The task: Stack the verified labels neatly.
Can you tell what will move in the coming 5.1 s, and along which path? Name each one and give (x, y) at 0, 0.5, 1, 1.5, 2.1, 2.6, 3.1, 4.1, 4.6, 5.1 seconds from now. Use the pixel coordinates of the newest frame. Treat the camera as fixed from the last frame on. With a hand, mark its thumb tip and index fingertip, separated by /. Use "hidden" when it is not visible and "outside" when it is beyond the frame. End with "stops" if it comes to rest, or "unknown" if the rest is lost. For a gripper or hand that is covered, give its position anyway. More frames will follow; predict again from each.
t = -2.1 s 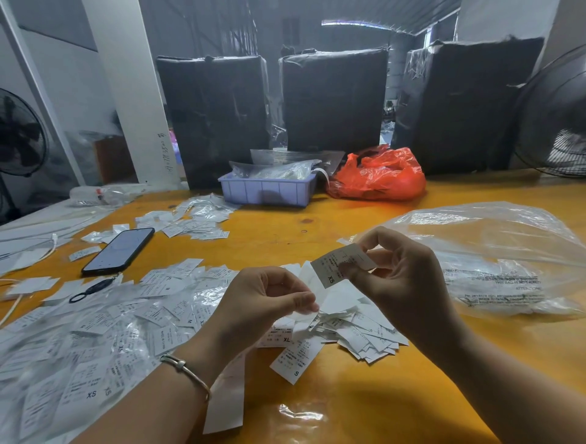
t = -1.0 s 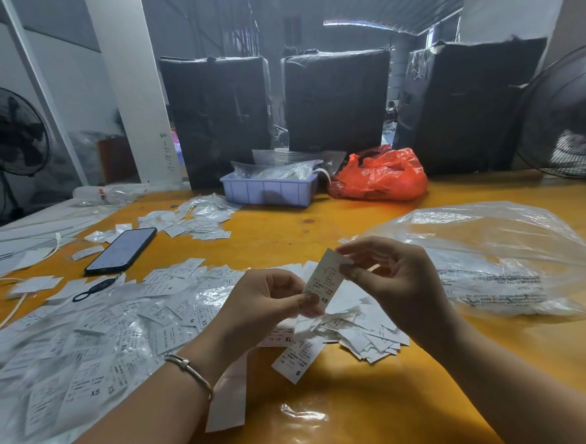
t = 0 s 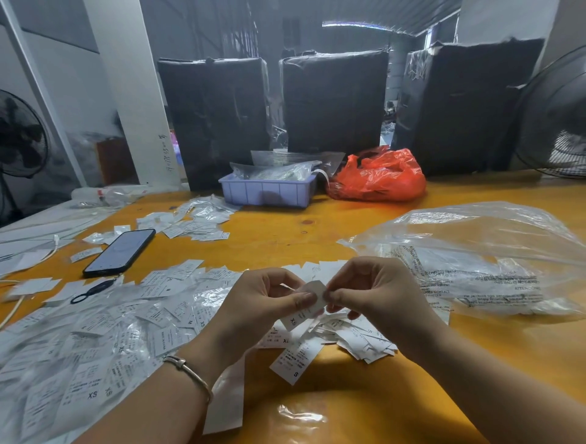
white paper size label (XS): (304, 306) (300, 317) (306, 313) (267, 294) hidden hidden hidden hidden hidden hidden
small clear plastic sleeve: (301, 317) (300, 321) (304, 319) (262, 308) hidden hidden hidden hidden hidden hidden
white paper size label (M): hidden hidden hidden hidden (330, 306) (321, 299) (300, 278) (302, 286) (302, 287) (321, 296)
left hand: (315, 296)/(310, 294) (322, 303)/(314, 293) (316, 296)/(320, 276) (267, 269)/(276, 270) (285, 283)/(290, 270) (308, 299)/(313, 296) (295, 283)/(289, 284) (292, 290)/(296, 279) (292, 290)/(298, 286) (314, 293)/(309, 296)
right hand: (329, 295)/(329, 293) (324, 295)/(313, 289) (331, 294)/(320, 283) (339, 294)/(333, 279) (333, 301)/(335, 300) (331, 299)/(331, 297) (374, 276)/(360, 280) (444, 264)/(435, 268) (424, 243)/(423, 247) (339, 289)/(339, 262)

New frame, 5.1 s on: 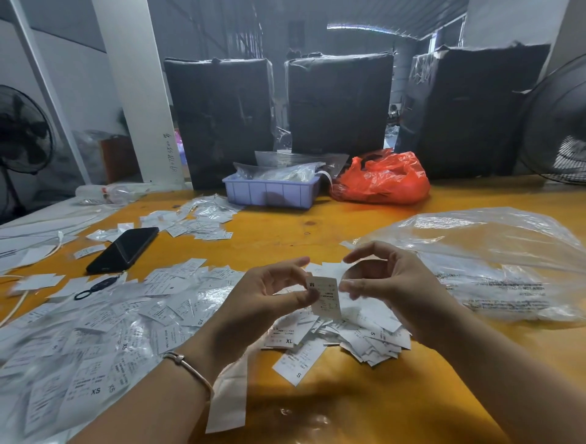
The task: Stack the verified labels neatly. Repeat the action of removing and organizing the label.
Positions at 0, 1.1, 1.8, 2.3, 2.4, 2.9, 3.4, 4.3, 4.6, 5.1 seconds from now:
white paper size label (M): (325, 298) (371, 263) hidden hidden hidden (366, 254) (346, 301) (347, 259) (336, 268) (341, 281)
small clear plastic sleeve: (337, 302) (311, 316) (314, 309) (317, 309) (318, 307) (321, 315) (327, 316) (328, 318) (332, 324) (325, 326)
left hand: (318, 295)/(313, 297) (315, 297)/(307, 256) (314, 301)/(323, 267) (318, 293)/(319, 265) (322, 290)/(319, 271) (316, 298)/(322, 304) (330, 307)/(319, 306) (330, 310)/(325, 311) (336, 314)/(330, 316) (329, 303)/(326, 309)
right hand: (343, 291)/(343, 264) (374, 260)/(356, 239) (324, 304)/(324, 301) (327, 299)/(329, 307) (328, 290)/(330, 298) (362, 259)/(361, 217) (325, 290)/(334, 301) (340, 266)/(345, 229) (330, 273)/(339, 240) (352, 267)/(346, 270)

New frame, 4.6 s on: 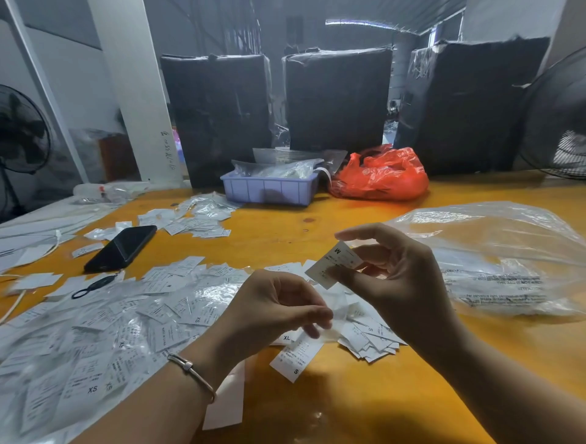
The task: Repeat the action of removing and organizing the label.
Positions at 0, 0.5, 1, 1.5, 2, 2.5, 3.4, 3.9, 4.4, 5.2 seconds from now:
white paper size label (M): (333, 265) (338, 278) (327, 287) (317, 300) (315, 312) (279, 294) hidden hidden hidden hidden
small clear plastic sleeve: (330, 320) (323, 323) (319, 321) (314, 319) (313, 319) (276, 305) hidden hidden hidden hidden
white paper size label (XS): hidden hidden hidden hidden hidden hidden (346, 280) (329, 286) (312, 278) (315, 285)
left hand: (333, 311)/(328, 312) (326, 300)/(323, 306) (325, 298)/(321, 304) (322, 294)/(318, 299) (322, 293)/(320, 292) (279, 267)/(293, 271) (243, 292)/(255, 290) (320, 281)/(323, 270) (304, 286)/(308, 284) (301, 292)/(311, 290)
right hand: (327, 269)/(335, 236) (350, 263)/(343, 267) (333, 277)/(325, 255) (326, 281)/(321, 276) (337, 286)/(326, 269) (367, 281)/(345, 265) (350, 272)/(351, 274) (339, 275)/(342, 275) (385, 257)/(373, 248) (442, 243)/(436, 251)

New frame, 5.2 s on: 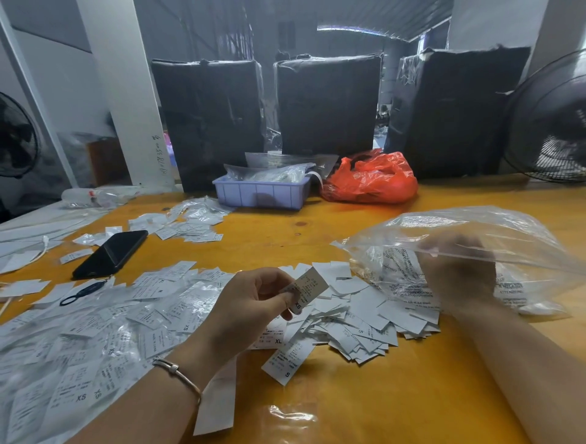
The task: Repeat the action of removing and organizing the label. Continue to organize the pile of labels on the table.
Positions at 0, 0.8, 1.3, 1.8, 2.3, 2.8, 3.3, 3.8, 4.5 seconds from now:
white paper size label (XS): (306, 288) (308, 285) (342, 259) (326, 288) (336, 275) (332, 257) (330, 260) (327, 269) (323, 294)
left hand: (292, 295)/(302, 293) (303, 298)/(304, 293) (307, 308)/(306, 294) (307, 306)/(305, 255) (308, 297)/(307, 301) (319, 313)/(311, 312) (319, 311)/(312, 312) (316, 315)/(312, 315) (316, 314)/(313, 317)
right hand: (429, 245)/(424, 253) (327, 295)/(317, 264) (345, 256)/(343, 256) (314, 288)/(313, 299) (336, 273)/(323, 261) (333, 261)/(330, 213) (329, 266)/(322, 219) (328, 271)/(315, 235) (334, 284)/(303, 272)

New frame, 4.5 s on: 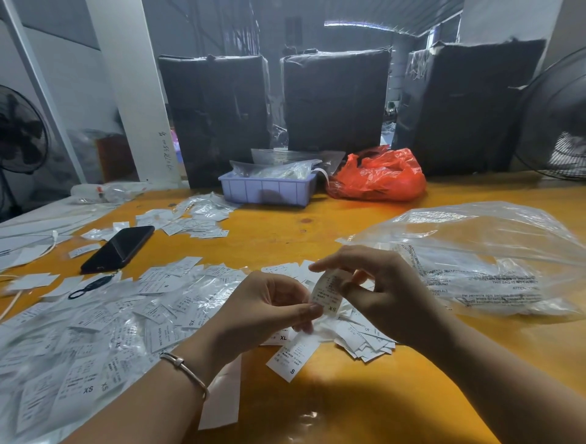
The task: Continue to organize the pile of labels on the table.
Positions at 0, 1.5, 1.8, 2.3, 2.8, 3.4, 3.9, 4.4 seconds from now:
small clear plastic sleeve: (317, 323) (249, 311) (254, 319) hidden hidden hidden hidden hidden
small clear plastic sleeve: hidden hidden hidden hidden (327, 293) (319, 293) (298, 294) (293, 294)
left hand: (322, 311)/(319, 314) (246, 268)/(263, 276) (244, 284)/(258, 293) (252, 277)/(270, 278) (308, 282)/(308, 262) (307, 301)/(310, 295) (292, 287)/(296, 285) (292, 284)/(300, 267)
right hand: (341, 282)/(310, 268) (439, 260)/(429, 249) (444, 270)/(439, 274) (435, 246)/(436, 260) (334, 289)/(340, 292) (337, 277)/(348, 275) (439, 261)/(421, 260) (391, 263)/(380, 248)

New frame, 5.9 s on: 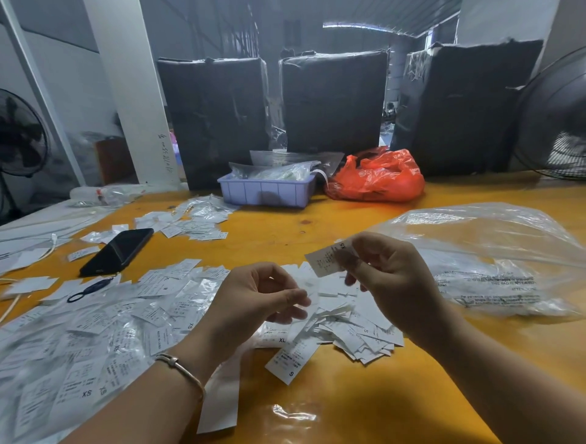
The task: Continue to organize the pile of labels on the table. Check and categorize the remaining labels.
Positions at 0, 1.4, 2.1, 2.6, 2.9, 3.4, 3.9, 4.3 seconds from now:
white paper size label: (331, 259) (325, 292) (319, 297) (306, 324) (308, 320) (306, 302) (311, 294) (259, 291)
small clear plastic sleeve: (305, 309) (309, 322) (309, 319) (305, 326) (307, 321) (306, 305) (311, 295) (259, 294)
left hand: (306, 294)/(294, 294) (316, 301)/(310, 296) (317, 303)/(312, 286) (317, 304)/(312, 285) (315, 302)/(314, 288) (304, 290)/(299, 289) (299, 277)/(300, 284) (248, 266)/(252, 268)
right hand: (335, 252)/(333, 263) (335, 283)/(328, 287) (337, 281)/(322, 270) (314, 301)/(308, 298) (324, 301)/(319, 288) (311, 308)/(317, 299) (323, 284)/(328, 288) (415, 258)/(406, 255)

